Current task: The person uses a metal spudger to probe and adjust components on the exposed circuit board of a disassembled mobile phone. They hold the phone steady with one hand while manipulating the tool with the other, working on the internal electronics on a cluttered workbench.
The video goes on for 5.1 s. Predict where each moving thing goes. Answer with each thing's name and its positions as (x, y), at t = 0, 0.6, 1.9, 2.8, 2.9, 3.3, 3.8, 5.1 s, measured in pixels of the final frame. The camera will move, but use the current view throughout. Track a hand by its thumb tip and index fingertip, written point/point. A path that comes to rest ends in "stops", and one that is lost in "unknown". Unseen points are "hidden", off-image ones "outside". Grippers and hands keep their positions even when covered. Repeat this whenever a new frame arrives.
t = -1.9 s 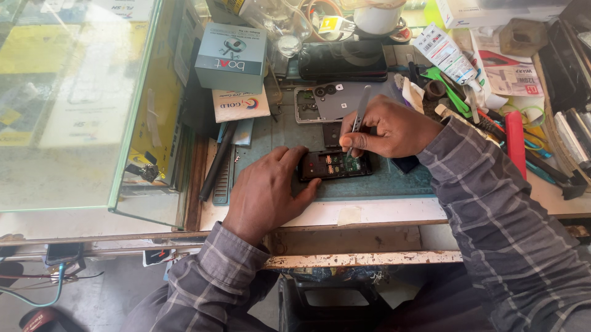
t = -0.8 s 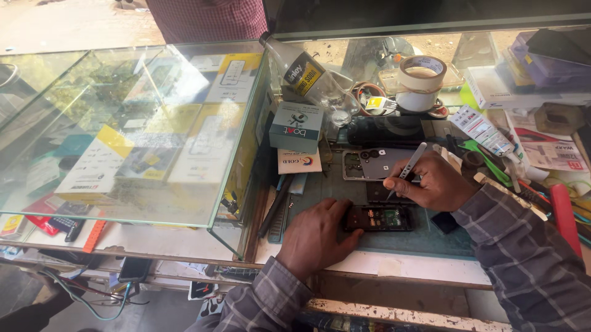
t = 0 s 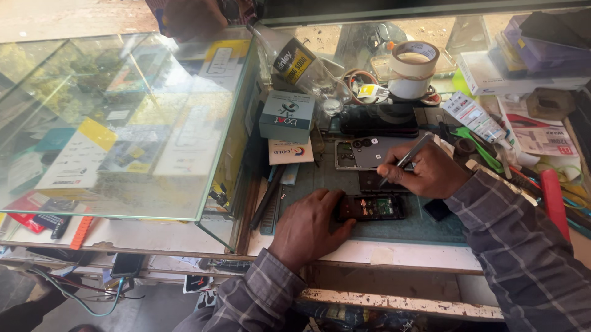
metal tweezers: (406, 159) (418, 146) (413, 152) (435, 136) (445, 128) (441, 113) (444, 112) (413, 134)
left hand: (351, 224)/(340, 196) (350, 224)/(339, 205) (351, 225)/(340, 198) (350, 225)/(339, 197) (349, 225)/(337, 199) (308, 217)/(280, 150) (276, 221)/(271, 146) (363, 243)/(320, 162)
right hand: (380, 172)/(388, 175) (408, 147)/(387, 157) (382, 161)/(398, 167) (441, 121)/(408, 142) (462, 108)/(423, 136) (510, 99)/(439, 115) (498, 97)/(430, 105) (394, 138)/(388, 117)

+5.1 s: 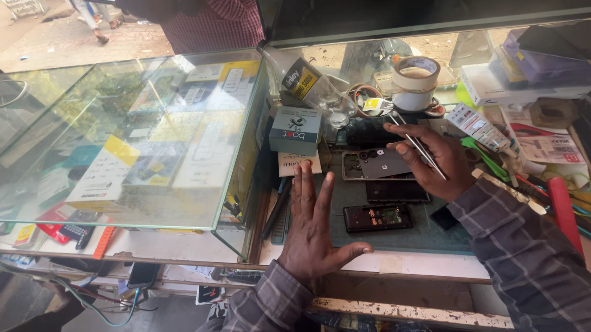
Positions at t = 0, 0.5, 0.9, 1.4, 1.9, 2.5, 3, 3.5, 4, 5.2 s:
metal tweezers: (416, 145) (415, 148) (401, 156) (416, 149) (412, 147) (426, 147) (405, 155) (399, 172) (434, 141) (412, 164)
left hand: (370, 252)/(326, 174) (367, 244)/(326, 172) (372, 251)/(335, 177) (371, 256)/(339, 177) (378, 272)/(363, 190) (374, 271)/(359, 195) (374, 265)/(358, 200) (373, 259)/(356, 205) stops
right hand: (398, 149)/(392, 129) (397, 150)/(392, 132) (379, 168)/(374, 143) (386, 163)/(389, 129) (382, 165)/(384, 129) (393, 154)/(396, 132) (379, 173)/(378, 146) (380, 178)/(381, 172) (416, 144)/(404, 127) (387, 174)/(388, 168)

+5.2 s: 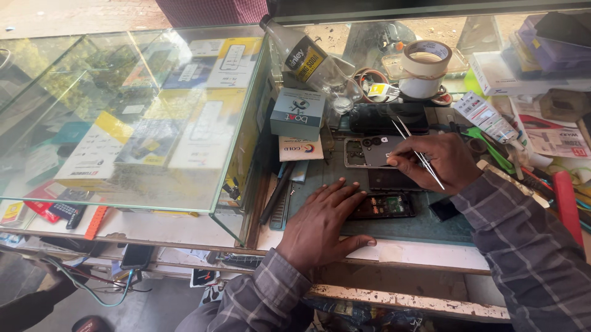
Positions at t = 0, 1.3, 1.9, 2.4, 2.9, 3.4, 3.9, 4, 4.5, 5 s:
metal tweezers: (418, 153) (425, 130) (440, 129) (442, 128) (439, 144) (453, 141) (435, 144) (433, 146) (432, 145) (459, 122)
left hand: (374, 245)/(359, 191) (373, 239)/(356, 172) (376, 250)/(342, 163) (375, 249)/(342, 165) (372, 243)/(357, 173) (369, 244)/(355, 179) (367, 239)/(353, 191) (366, 235)/(352, 192) (364, 235)/(352, 192) (374, 246)/(354, 180)
right hand: (392, 163)/(393, 157) (394, 149)/(401, 122) (399, 146)/(414, 113) (400, 142)/(416, 110) (415, 142)/(415, 137) (419, 133)/(425, 126) (410, 141)/(410, 141) (408, 143)/(409, 142) (405, 142)/(408, 141) (549, 99)/(455, 124)

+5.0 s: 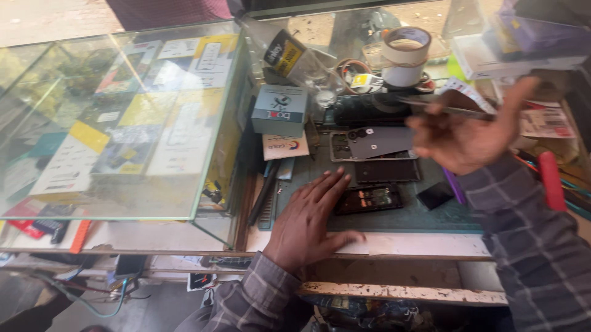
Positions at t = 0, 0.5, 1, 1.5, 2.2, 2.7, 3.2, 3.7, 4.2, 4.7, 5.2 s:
metal tweezers: (445, 108) (445, 104) (462, 104) (431, 114) (435, 120) (426, 130) (418, 133) (404, 138) (406, 143) (412, 111) (389, 130)
left hand: (365, 239)/(344, 173) (297, 249)/(306, 151) (318, 264)/(298, 161) (349, 213)/(303, 149) (347, 291)/(349, 186) (369, 239)/(353, 175) (357, 228)/(341, 179) (357, 221)/(339, 180) (336, 212)/(346, 192) (343, 210)/(342, 185) (343, 210)/(345, 186)
right hand: (535, 79)/(441, 110) (536, 85)/(444, 114) (542, 86)/(449, 112) (413, 121)/(400, 108) (532, 89)/(458, 144) (402, 135)/(404, 101) (407, 135)/(382, 130) (380, 140)/(376, 130) (382, 143)/(377, 134) (386, 129)/(382, 129) (375, 151)/(377, 149)

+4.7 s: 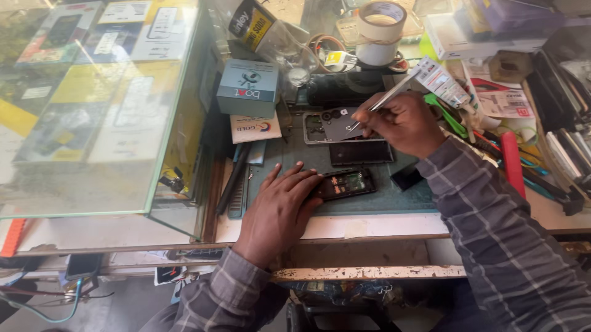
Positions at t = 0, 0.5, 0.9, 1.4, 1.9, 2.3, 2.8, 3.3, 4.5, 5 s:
metal tweezers: (385, 98) (363, 117) (357, 127) (357, 126) (359, 121) (355, 129) (357, 126) (351, 130) (369, 126) (388, 112)
black phone back cover: (361, 153) (361, 153) (350, 157) (349, 156) (346, 157) (346, 157) (345, 157) (345, 158) (338, 159) (339, 151)
left hand: (317, 200)/(316, 175) (317, 200)/(319, 175) (322, 204)/(320, 174) (333, 218)/(319, 173) (340, 229)/(324, 170) (339, 227)/(321, 171) (338, 224)/(321, 172) (338, 225)/(321, 173) (324, 201)/(316, 157) (317, 193)/(315, 157)
right hand: (360, 116)/(356, 116) (349, 138)/(350, 137) (342, 145)/(339, 141) (341, 145)/(338, 142) (341, 145)/(338, 142) (340, 149)/(338, 145) (339, 146)/(337, 144) (336, 148)/(335, 145) (349, 139)/(346, 140) (360, 127)/(353, 122)

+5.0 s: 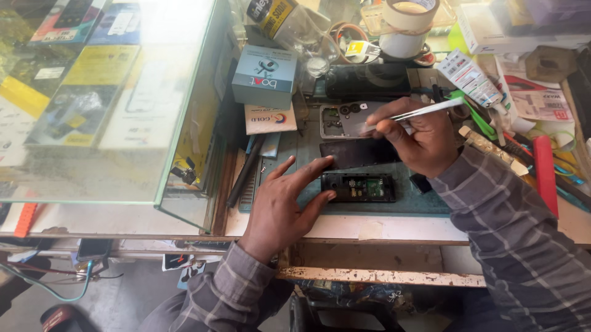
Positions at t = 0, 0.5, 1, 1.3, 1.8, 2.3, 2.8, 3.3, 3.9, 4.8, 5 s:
metal tweezers: (414, 113) (380, 137) (377, 122) (380, 146) (367, 163) (365, 167) (367, 162) (364, 166) stops
black phone back cover: (358, 153) (333, 158) (325, 154) (326, 155) (327, 155) (327, 157) stops
left hand: (331, 195)/(331, 157) (300, 172)/(300, 158) (298, 170)/(294, 140) (301, 172)/(297, 139) stops
right hand: (381, 128)/(374, 122) (357, 152)/(364, 135) (361, 129)/(355, 115) (355, 154)/(344, 139) (346, 171)/(342, 163) (344, 177)/(341, 167) (344, 173)/(344, 164) (344, 177)/(340, 168) stops

